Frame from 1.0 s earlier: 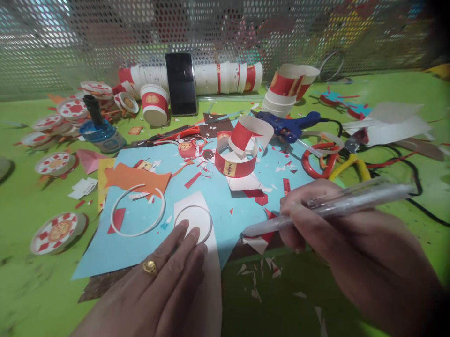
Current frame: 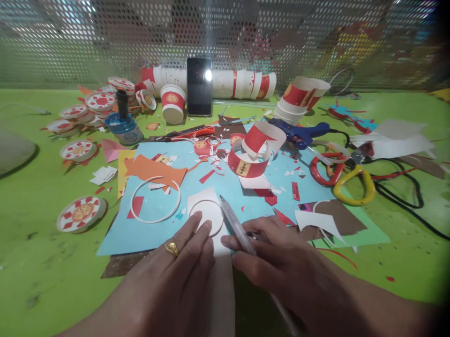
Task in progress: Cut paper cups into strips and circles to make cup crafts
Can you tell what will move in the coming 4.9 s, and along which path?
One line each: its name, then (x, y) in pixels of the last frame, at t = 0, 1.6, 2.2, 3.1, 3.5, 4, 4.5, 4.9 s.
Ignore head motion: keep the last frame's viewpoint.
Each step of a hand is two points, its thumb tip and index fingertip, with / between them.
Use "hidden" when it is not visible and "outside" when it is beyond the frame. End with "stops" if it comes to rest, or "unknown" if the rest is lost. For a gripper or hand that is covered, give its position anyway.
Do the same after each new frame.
clear grey pen: (252, 253) (215, 148) (179, 163) (161, 175) (160, 175) (163, 111) (215, 197) (218, 194)
red and white paper cup strip: (222, 267) (215, 267) (215, 252) (218, 247) (218, 248) (218, 251) (222, 256) (214, 250)
left hand: (191, 268)/(213, 245) (202, 275)/(216, 249) (206, 268)/(214, 247) (208, 277)/(217, 256) (211, 278)/(215, 252) (208, 262)/(215, 239) (207, 260)/(224, 241) (204, 257)/(211, 235)
right hand: (249, 278)/(235, 278) (185, 174)/(206, 200) (165, 186)/(180, 199) (157, 193)/(171, 200) (157, 191)/(170, 197) (153, 135)/(156, 152) (203, 197)/(197, 202) (203, 195)/(202, 202)

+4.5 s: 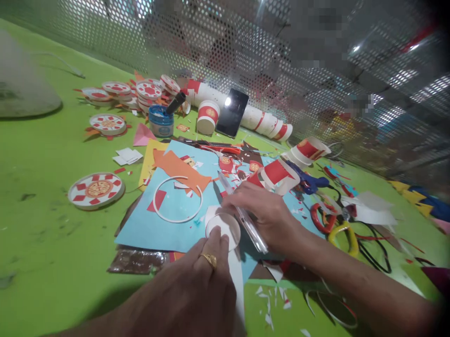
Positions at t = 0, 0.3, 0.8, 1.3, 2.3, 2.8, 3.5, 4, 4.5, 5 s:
clear grey pen: (243, 213) (246, 212) (245, 207) (243, 206) (345, 256) (332, 271) (287, 259) (288, 258) (311, 227) (227, 169)
red and white paper cup strip: (237, 276) (236, 267) (229, 257) (235, 260) (237, 270) (238, 276) (238, 265) (240, 274) stops
left hand: (221, 277)/(239, 260) (224, 272)/(234, 250) (221, 275)/(235, 262) (227, 279)/(238, 260) unknown
right hand: (231, 210)/(223, 214) (230, 208)/(227, 215) (230, 206)/(224, 206) (233, 203)/(225, 197) (304, 244)/(290, 230) (293, 258)/(279, 244) (261, 250)/(240, 240) (267, 250)/(245, 235) (278, 221)/(259, 215) (202, 177)/(214, 202)

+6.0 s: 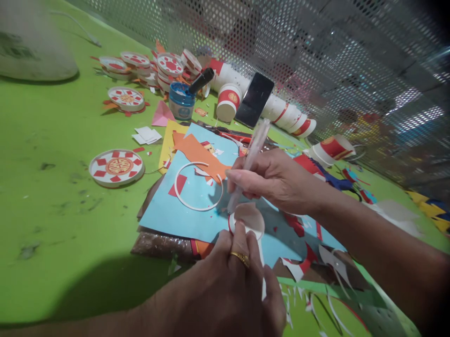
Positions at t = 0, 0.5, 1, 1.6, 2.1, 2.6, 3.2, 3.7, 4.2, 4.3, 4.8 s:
clear grey pen: (249, 164) (247, 164) (254, 163) (257, 164) (261, 165) (259, 164) (272, 164) (292, 173) (313, 194) (318, 198) (335, 223)
white round paper cup base: (247, 222) (246, 223) (246, 222) (247, 222) (246, 222) (247, 222) (246, 222) (247, 222) (248, 222) (249, 223) (269, 233)
red and white paper cup strip: (263, 271) (263, 272) (261, 266) (261, 265) (261, 262) (262, 262) (261, 262) (261, 257) (256, 284) (258, 295) (272, 325)
left hand: (253, 286)/(269, 274) (257, 285)/(268, 273) (258, 285)/(265, 272) (254, 286)/(266, 273) (252, 282)/(267, 273) (255, 275)/(268, 273) (252, 280)/(266, 271) (258, 290)/(266, 269) (249, 293)/(260, 270) (245, 291)/(260, 269) (265, 285)/(273, 264)
right hand: (229, 174)/(240, 198) (229, 173)/(237, 196) (237, 170)/(241, 193) (239, 170)/(244, 193) (245, 168)/(245, 190) (242, 169)/(244, 191) (253, 168)/(251, 190) (272, 171)/(265, 193) (294, 184)/(285, 208) (298, 189)/(293, 217) (314, 213)/(304, 243)

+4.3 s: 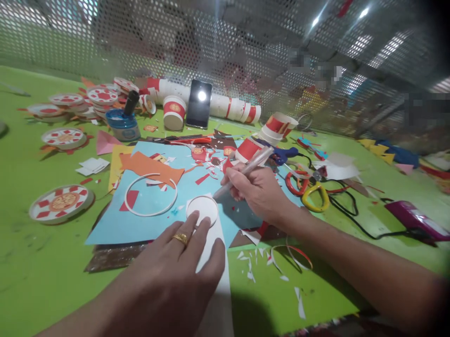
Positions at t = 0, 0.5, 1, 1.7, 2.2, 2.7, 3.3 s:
clear grey pen: (245, 172) (256, 187) (263, 208) (230, 314) (221, 300) (223, 293) (240, 292)
white round paper cup base: (202, 212) (205, 213) (205, 217) (203, 219) stops
red and white paper cup strip: (217, 267) (216, 281) (210, 266) (205, 284) (201, 300) (203, 301) (211, 287)
left hand: (205, 268)/(218, 246) (201, 253)/(218, 236) (194, 252)/(211, 238) unknown
right hand: (228, 170)/(232, 194) (238, 185)/(241, 211) (238, 209)/(237, 232) (205, 290)/(192, 268) (195, 278)/(187, 263) (196, 273)/(185, 264) (214, 277)/(199, 272)

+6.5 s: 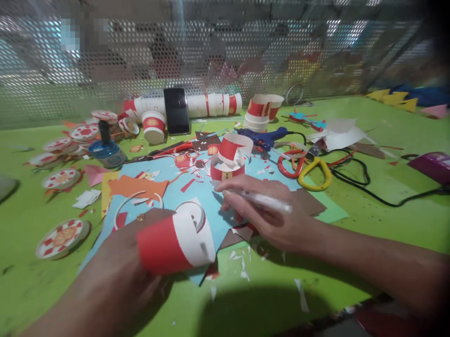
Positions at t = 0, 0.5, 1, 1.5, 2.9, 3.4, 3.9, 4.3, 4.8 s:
clear grey pen: (255, 198) (236, 233) (231, 269) (237, 265) (229, 242) stops
white round paper cup base: (192, 215) (168, 209) (144, 203) hidden hidden hidden hidden hidden hidden
red and white paper cup strip: (179, 242) (183, 218) (185, 241) (188, 235) (160, 227) (166, 223) (165, 210) (155, 235) (111, 230)
scissors with red and yellow handles: (306, 167) (306, 167) (306, 167) (306, 167) (306, 167) (288, 165) (315, 165) (352, 166) (260, 194)
left hand: (177, 247)/(191, 242) (184, 231)/(194, 207) (151, 211)/(158, 189) (182, 205)/(195, 179) (152, 197)/(165, 170) (150, 190)/(156, 181) (144, 184)/(151, 176) (148, 201)/(152, 194) (84, 189)/(115, 175)
right hand: (228, 199)/(216, 197) (229, 237)/(213, 232) (221, 267)/(217, 260) (225, 256)/(223, 258) (348, 167)/(344, 154) (298, 159)/(301, 152) unknown

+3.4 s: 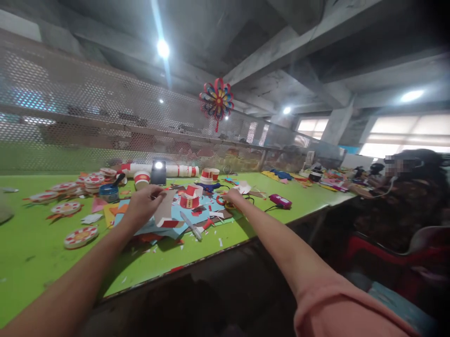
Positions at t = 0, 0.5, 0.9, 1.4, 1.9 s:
red and white paper cup strip: (165, 212) (164, 208) (164, 211) (158, 199) (165, 195)
scissors with red and yellow handles: (222, 199) (229, 196) (236, 193) (204, 199) (197, 202)
left hand: (166, 193)/(164, 194) (161, 193)/(161, 193) (168, 194)/(165, 196) (163, 183)/(160, 185) (170, 188)/(167, 192)

